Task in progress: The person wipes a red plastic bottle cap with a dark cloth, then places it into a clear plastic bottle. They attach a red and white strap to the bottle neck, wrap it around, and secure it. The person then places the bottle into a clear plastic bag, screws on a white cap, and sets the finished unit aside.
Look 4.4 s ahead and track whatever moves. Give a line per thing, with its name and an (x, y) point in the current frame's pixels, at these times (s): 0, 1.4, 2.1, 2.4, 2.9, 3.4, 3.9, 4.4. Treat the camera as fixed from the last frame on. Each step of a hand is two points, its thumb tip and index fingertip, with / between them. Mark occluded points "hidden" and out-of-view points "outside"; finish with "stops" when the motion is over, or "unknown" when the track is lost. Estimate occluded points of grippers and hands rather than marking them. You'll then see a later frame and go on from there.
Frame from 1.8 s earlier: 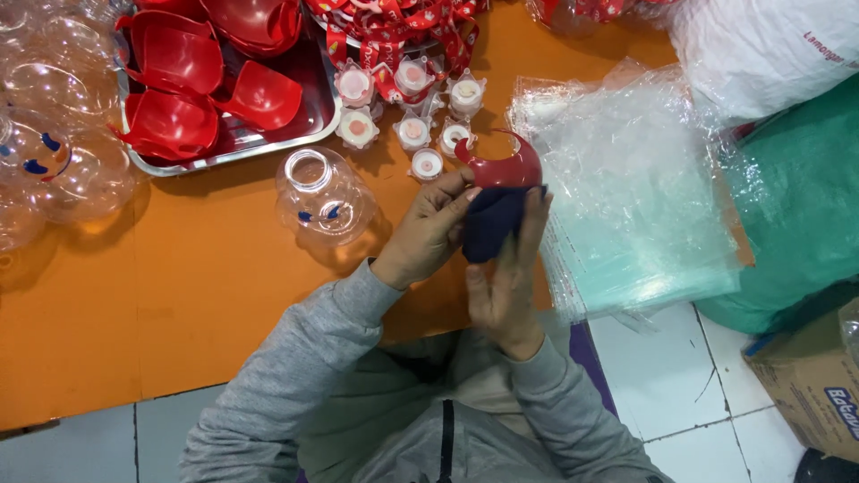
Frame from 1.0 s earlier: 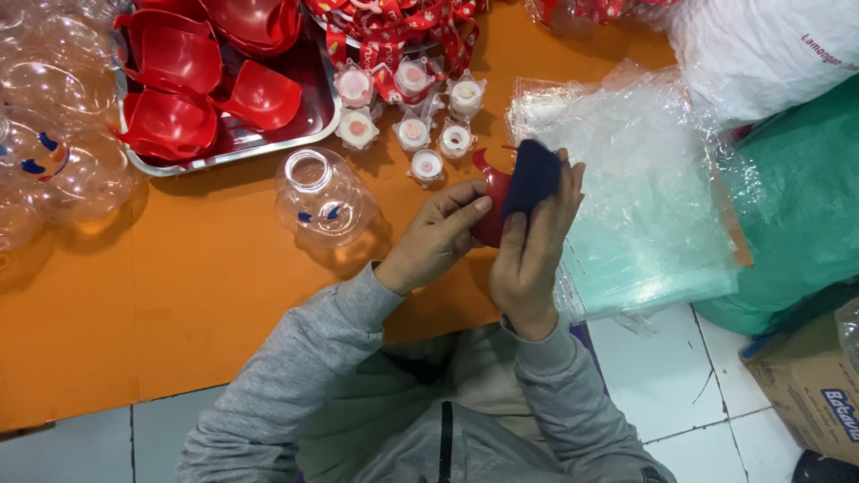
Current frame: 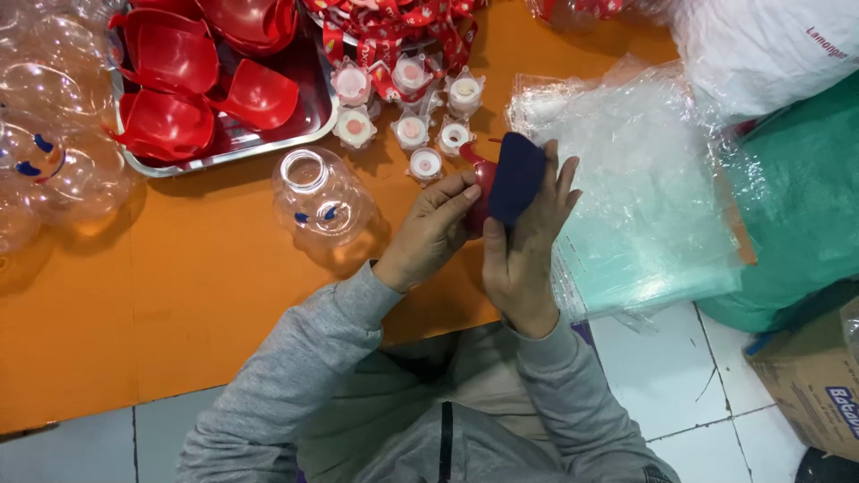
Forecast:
red curved plastic clip-on piece: (482, 192) (486, 200) (477, 215) (488, 220) (511, 227) (490, 266) (473, 287) (439, 295)
dark navy cloth: (517, 177) (530, 217) (526, 200) (483, 210) (448, 189) (458, 209) stops
clear plastic bottle with blue eyes: (321, 197) (321, 197) (321, 197) (321, 197) (321, 197) (321, 197) (317, 195) (369, 237)
left hand: (481, 183)/(498, 177) (453, 178)/(475, 174) (477, 200)/(459, 202) (475, 201)/(462, 215) (486, 209)/(493, 237) (464, 246)/(426, 227) (360, 201)/(266, 164) (382, 279)/(358, 196)
right hand: (489, 212)/(534, 155) (557, 226)/(518, 244) (531, 212)/(508, 238) (485, 215)/(485, 201) (530, 241)/(522, 206) (523, 258)/(506, 258) (485, 271)/(490, 272) (453, 267)/(452, 278)

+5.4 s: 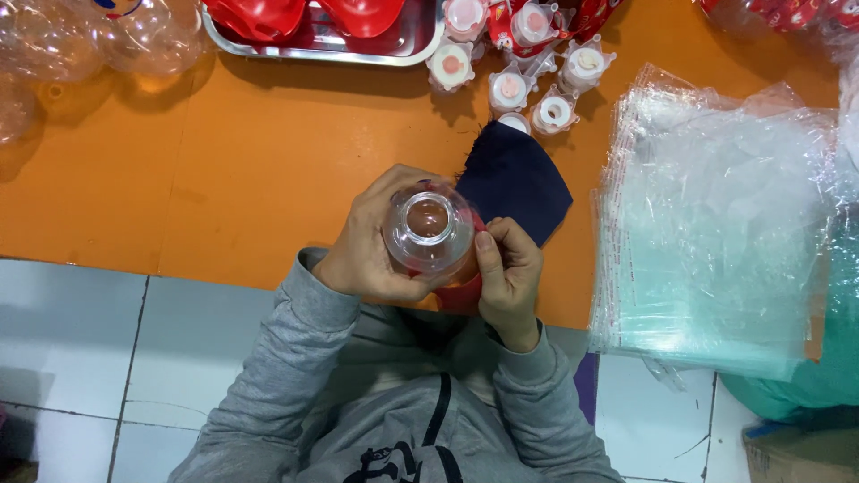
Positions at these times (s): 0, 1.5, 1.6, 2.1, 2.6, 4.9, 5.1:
red curved plastic clip-on piece: (460, 286) (477, 232) (469, 225) (464, 220) (448, 197) (400, 127) (400, 127)
clear plastic bottle with blue eyes: (428, 231) (463, 198) (457, 197) (462, 209) (448, 200) (401, 142) (401, 142)
left hand: (455, 280)/(448, 191) (481, 260)/(437, 149) (478, 268)/(431, 149) (447, 257)/(434, 172) (451, 244)/(415, 173) (340, 214)/(311, 160) (318, 296)/(231, 102)
right hand: (486, 232)/(476, 255) (495, 264)/(503, 191) (450, 262)/(494, 189) (444, 257)/(509, 194) (450, 253)/(499, 193) unknown

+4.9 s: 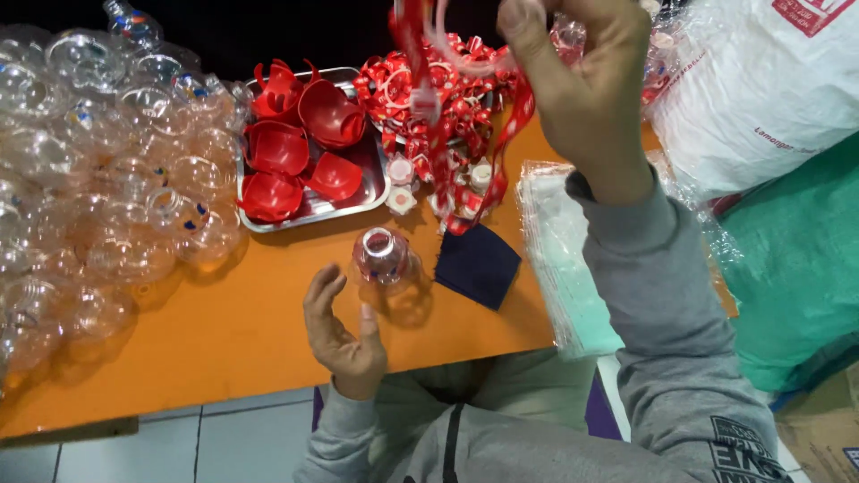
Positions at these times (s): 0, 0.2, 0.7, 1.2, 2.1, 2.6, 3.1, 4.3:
red and white strap with pink ring: (463, 114) (470, 225) (530, 365) (507, 389) (457, 308) (435, 301) (395, 327) (484, 311)
left hand: (359, 303)/(340, 279) (365, 316)/(328, 263) (457, 348)/(461, 329) (454, 367)/(459, 346) (326, 319)/(333, 293) (370, 372)/(374, 333) (384, 325)/(389, 303) (414, 374)/(408, 327)
right hand: outside/(515, 52) (510, 158)/(503, 181) (539, 310)/(519, 292) (528, 400)/(481, 348) (583, 246)/(537, 290) (518, 244)/(482, 278) (416, 343)/(394, 301) (558, 263)/(531, 265)

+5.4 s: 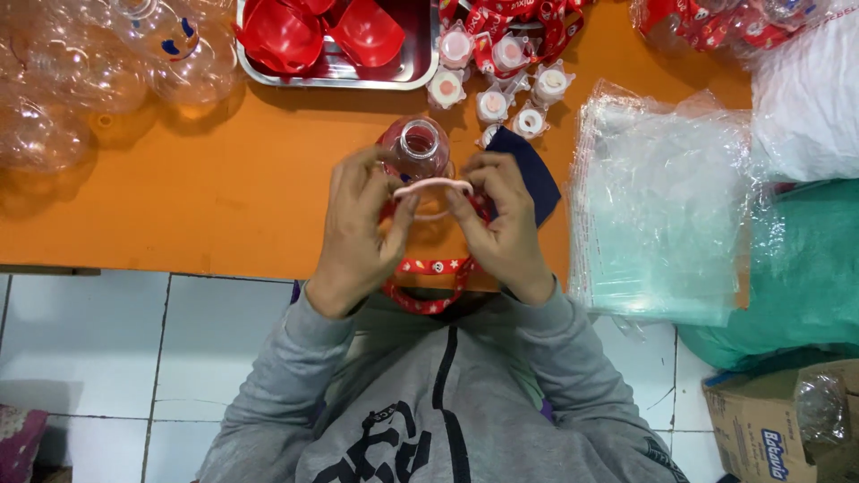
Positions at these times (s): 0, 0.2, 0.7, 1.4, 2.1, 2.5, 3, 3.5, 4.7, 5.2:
red curved plastic clip-on piece: (409, 138) (409, 138) (409, 138) (409, 138) (409, 138) (409, 138) (409, 138) (409, 138) (414, 156) (409, 160)
clear plastic bottle with blue eyes: (416, 154) (416, 154) (416, 154) (416, 154) (416, 154) (416, 154) (416, 154) (416, 154) (424, 179) (424, 182)
red and white strap with pink ring: (429, 241) (427, 225) (432, 228) (421, 229) (424, 230) (422, 232) (420, 231) (423, 233) (407, 242) (409, 250)
left hand: (414, 193)/(400, 197) (404, 159)/(400, 161) (391, 131)/(393, 134) (366, 128)/(371, 134) (368, 144)/(362, 168) (367, 152)/(372, 168) (370, 150)/(357, 160) (362, 164)/(362, 181) (381, 207)/(389, 176) (382, 187)/(378, 208)
right hand: (450, 190)/(459, 195) (443, 152)/(449, 159) (442, 122)/(439, 134) (436, 135)/(435, 156) (442, 139)/(443, 162) (432, 153)/(437, 176) (445, 155)/(448, 170) (460, 153)/(449, 170) (399, 234)/(433, 138) (394, 224)/(426, 147)

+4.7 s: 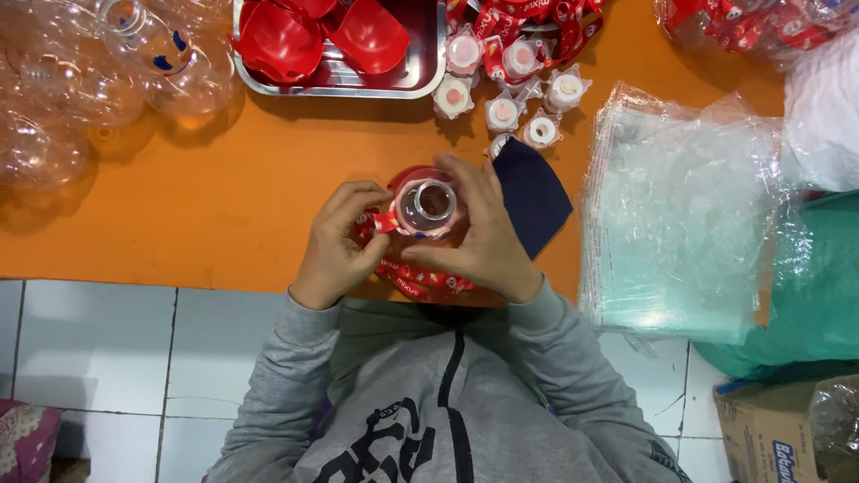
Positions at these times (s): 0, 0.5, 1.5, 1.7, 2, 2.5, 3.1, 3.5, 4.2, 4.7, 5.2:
red curved plastic clip-on piece: (417, 177) (413, 179) (443, 177) (448, 189) (445, 191) (389, 150) stops
clear plastic bottle with blue eyes: (427, 208) (427, 209) (434, 205) (437, 216) (432, 218) (357, 194) (359, 173) (385, 182) stops
red and white strap with pink ring: (409, 266) (412, 275) (459, 268) (460, 272) (475, 257) (459, 204) (449, 240) (447, 233) (397, 207) (391, 210) (399, 215)
left hand: (384, 228)/(392, 197) (384, 208)/(381, 230) (454, 243)/(428, 167) (448, 258)/(435, 175) (445, 260)/(432, 179) (404, 223)/(345, 143) (402, 189)/(350, 137) (407, 234)/(334, 151) (292, 209)/(310, 162) (250, 192)/(257, 151) (312, 219)/(290, 171)
right hand: (401, 260)/(438, 160) (397, 248)/(430, 169) (463, 242)/(470, 185) (467, 234)/(461, 195) (497, 230)/(482, 226) (543, 212)/(534, 188) (489, 273)/(495, 314) (478, 238)/(505, 191) (494, 183)/(489, 194) (510, 193)/(490, 188) (501, 198)/(502, 179)

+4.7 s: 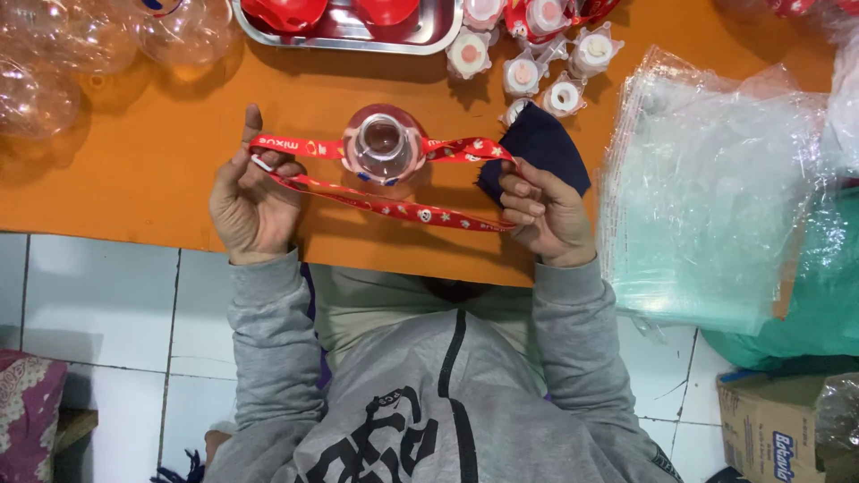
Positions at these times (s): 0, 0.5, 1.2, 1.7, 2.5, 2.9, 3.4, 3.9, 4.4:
red and white strap with pink ring: (396, 181) (405, 187) (403, 202) (407, 215) (377, 135) (386, 123) (370, 144) (373, 175) (394, 198)
left hand: (247, 155)/(256, 111) (313, 187)/(291, 135) (360, 224)/(354, 197) (382, 245)/(376, 221) (307, 145)/(283, 113) (289, 158)/(292, 155) (294, 140)/(327, 164) (353, 207)/(318, 188) (373, 208)/(366, 195)
right hand: (524, 169)/(503, 162) (513, 173)/(516, 153) (432, 216)/(431, 188) (432, 235)/(426, 234) (460, 119)/(441, 128) (478, 133)/(478, 111) (477, 119)/(474, 130) (421, 224)/(437, 203) (407, 226)/(401, 217)

